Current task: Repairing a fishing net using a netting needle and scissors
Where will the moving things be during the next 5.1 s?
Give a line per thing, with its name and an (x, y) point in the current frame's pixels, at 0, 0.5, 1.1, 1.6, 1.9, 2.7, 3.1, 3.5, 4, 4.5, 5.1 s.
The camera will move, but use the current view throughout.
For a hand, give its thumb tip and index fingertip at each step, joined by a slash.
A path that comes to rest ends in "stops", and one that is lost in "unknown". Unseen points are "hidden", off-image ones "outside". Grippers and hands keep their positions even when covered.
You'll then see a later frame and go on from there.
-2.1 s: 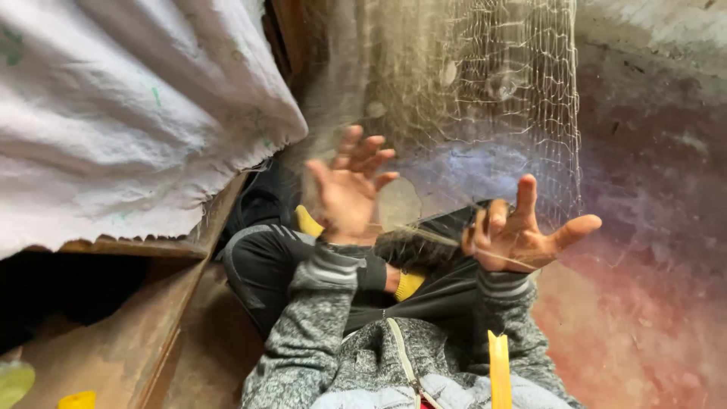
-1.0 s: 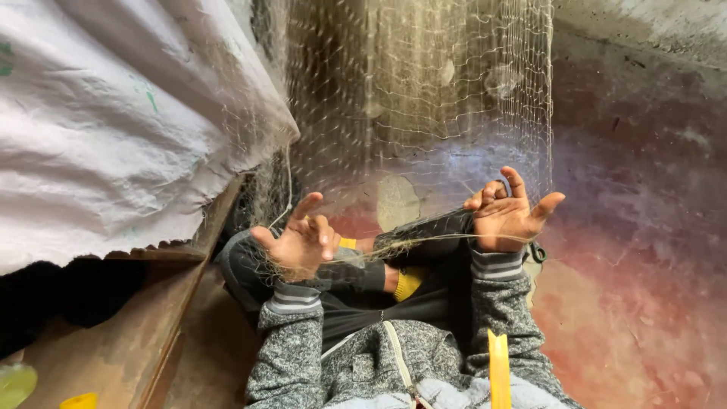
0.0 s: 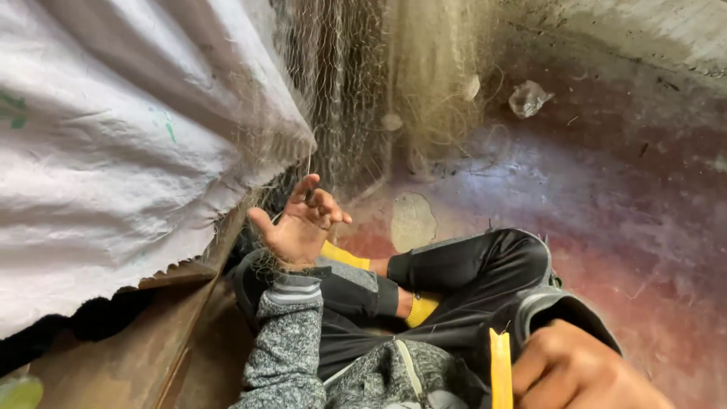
pale mesh fishing net: (381, 97) (382, 110) (386, 126) (417, 129) (417, 123) (391, 121) (383, 85) (372, 56) (380, 86) (393, 145) (437, 126)
yellow-orange netting needle: (500, 369) (500, 369) (500, 369) (500, 369) (500, 369) (478, 308) (407, 261) (397, 251) (379, 243) (375, 195) (504, 233)
left hand: (248, 212)/(318, 179) (241, 223)/(306, 180) (293, 247)/(364, 224) (389, 180)/(418, 159) (264, 195)/(362, 148) (252, 201)/(347, 167) (249, 158)/(320, 130) (238, 152)/(304, 119) (261, 181)/(337, 148) (287, 268)/(390, 259) (401, 216)/(414, 180)
right hand: outside outside (379, 198)/(364, 203) (526, 244)/(417, 210) (548, 234)/(465, 193) (432, 303)/(437, 325) (406, 252)/(400, 250) (394, 246)/(390, 249) (367, 247)/(368, 248) (350, 175)/(343, 166) (560, 227)/(467, 194)

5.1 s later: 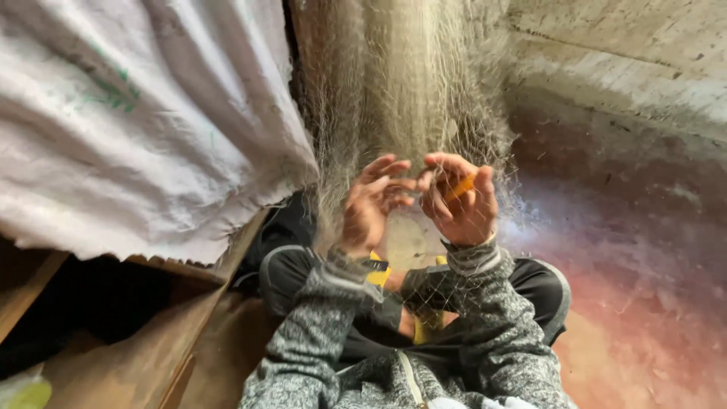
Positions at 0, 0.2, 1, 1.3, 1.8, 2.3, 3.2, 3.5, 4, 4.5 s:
pale mesh fishing net: (403, 108) (436, 98) (416, 105) (415, 105) (415, 105) (418, 97) (410, 97) (411, 99) (420, 103) (416, 91)
yellow-orange netting needle: (460, 189) (500, 175) (472, 167) (472, 156) (462, 173) (498, 165) (514, 179) (500, 179) (484, 171) (458, 159)
left hand: (383, 179)/(392, 154) (360, 130)/(407, 108) (329, 189)/(371, 159) (366, 199)/(401, 166) (355, 189)/(392, 161) (324, 167)/(336, 98) (246, 165)/(219, 136) (320, 186)/(275, 134) (452, 227)/(409, 154) (395, 213)/(383, 169)
right hand: (492, 169)/(428, 155) (543, 170)/(472, 147) (493, 158)/(452, 152) (472, 153)/(449, 130) (448, 161)/(439, 170) (483, 153)/(473, 157) (499, 161)/(490, 169) (483, 165)/(474, 170) (402, 173)/(405, 163) (446, 127)/(421, 95)

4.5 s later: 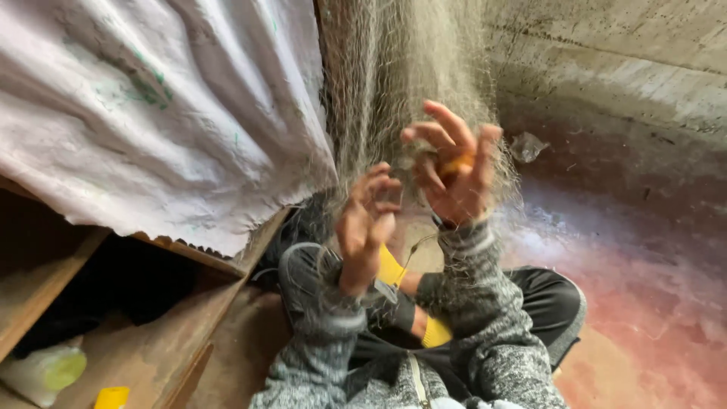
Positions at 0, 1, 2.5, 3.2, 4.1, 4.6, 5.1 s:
pale mesh fishing net: (420, 97) (427, 117) (386, 85) (460, 56) (509, 58) (573, 43) (562, 65)
yellow-orange netting needle: (457, 167) (516, 198) (447, 83) (536, 41) (590, 69) (652, 95) (689, 123)
left hand: (392, 219)/(384, 174) (301, 188)/(347, 160) (304, 329)/(305, 306) (330, 343)/(317, 305) unknown
right hand: (451, 134)/(427, 101) (560, 181)/(500, 159) (469, 51)/(425, 63) (583, 9)/(512, 17) (639, 41)/(567, 45) (672, 45)/(626, 65) outside/(677, 86)

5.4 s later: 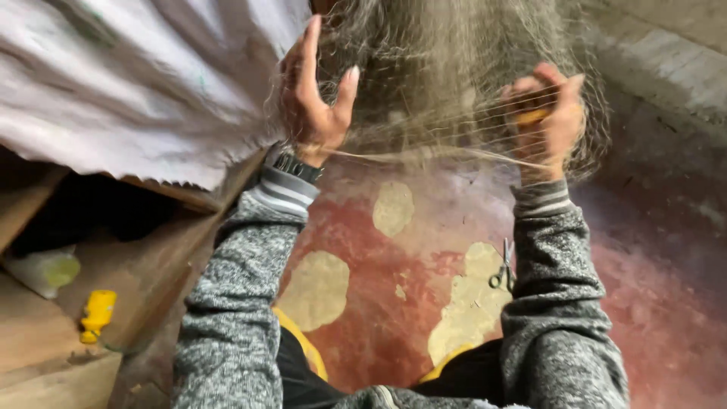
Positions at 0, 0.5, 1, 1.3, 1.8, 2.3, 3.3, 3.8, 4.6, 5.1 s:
pale mesh fishing net: (449, 80) (384, 78) (376, 100) (394, 94) (398, 85) (436, 95) (442, 119) (488, 123) (396, 101) (358, 91)
yellow-orange netting needle: (530, 116) (464, 123) (398, 130) (354, 134) (422, 157) (510, 186) (516, 73) hidden hidden (375, 177)
left hand: (353, 73)/(317, 25) (329, 95)/(381, 85) (365, 206)/(335, 148) (396, 253)/(385, 209) (342, 149)/(341, 143) (342, 137)/(299, 106) (398, 270)/(399, 251) (434, 103)/(429, 81) (169, 167)/(177, 98) (160, 200)/(227, 86)
right hand: (563, 89)/(529, 79) (337, 277)/(328, 264) (348, 163)/(351, 168) (332, 123)/(326, 114) (462, 126)/(435, 98) (573, 193)/(524, 161) (516, 87)/(538, 56) outside/(695, 103) (465, 119)/(461, 107) (420, 164)/(351, 141)

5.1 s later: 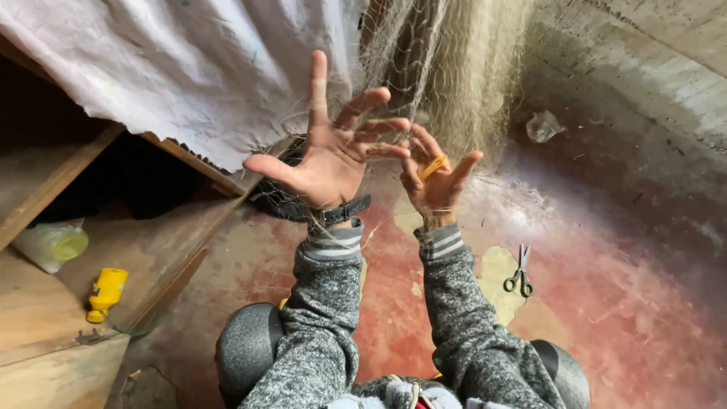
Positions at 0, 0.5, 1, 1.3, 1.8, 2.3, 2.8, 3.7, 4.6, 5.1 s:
pale mesh fishing net: (443, 80) (446, 75) (461, 73) (465, 72) (469, 76) (471, 73) (445, 70) (534, 84) (478, 83) (478, 71)
yellow-orange netting needle: (432, 168) (462, 159) (483, 169) (491, 172) (495, 176) (505, 174) (543, 175) (726, 175) (623, 130) (607, 123)
left hand: (243, 168)/(318, 59) (282, 180)/(330, 70) (276, 154)/(300, 78) (290, 138)/(317, 90) (307, 136)/(339, 98) (316, 138)/(347, 100) (402, 160)/(394, 104) (479, 170)/(468, 107) (301, 156)/(377, 100) (341, 163)/(413, 110)
right hand: (479, 159)/(412, 130) (461, 131)/(457, 133) (481, 139)/(470, 140) (485, 143)/(474, 144) (489, 150)/(480, 151) (491, 154)/(486, 145) (462, 183)/(468, 198) (685, 131)/(660, 144) (584, 116)/(581, 129) (578, 111)/(585, 106)

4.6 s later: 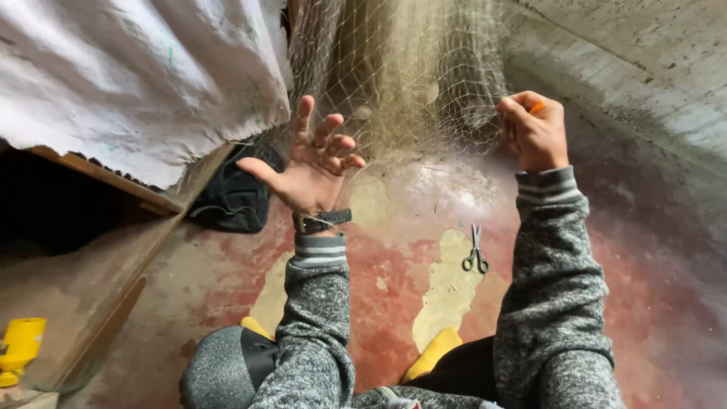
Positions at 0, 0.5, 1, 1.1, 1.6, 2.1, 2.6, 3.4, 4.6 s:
pale mesh fishing net: (403, 74) (400, 62) (401, 55) (400, 56) (413, 57) (407, 44) (391, 43) (384, 52) (397, 50)
yellow-orange netting needle: (535, 108) (522, 104) (492, 102) (507, 109) (579, 115) (548, 104) (521, 98) (521, 91) (483, 113)
left hand: (234, 162)/(306, 98) (277, 164)/(345, 105) (361, 152)/(400, 111) (372, 140)/(369, 95) (278, 104)/(307, 91) (248, 148)/(312, 87) (240, 153)/(277, 106) (220, 160)/(245, 115) (361, 132)/(327, 92)
right hand: (502, 98)/(501, 111) (497, 96)/(503, 90) (451, 93)/(448, 94) (461, 98)/(456, 99) (526, 113)/(531, 114) (506, 100)/(510, 112) (485, 95)/(478, 103) (487, 83)/(480, 88) (448, 114)/(447, 121)

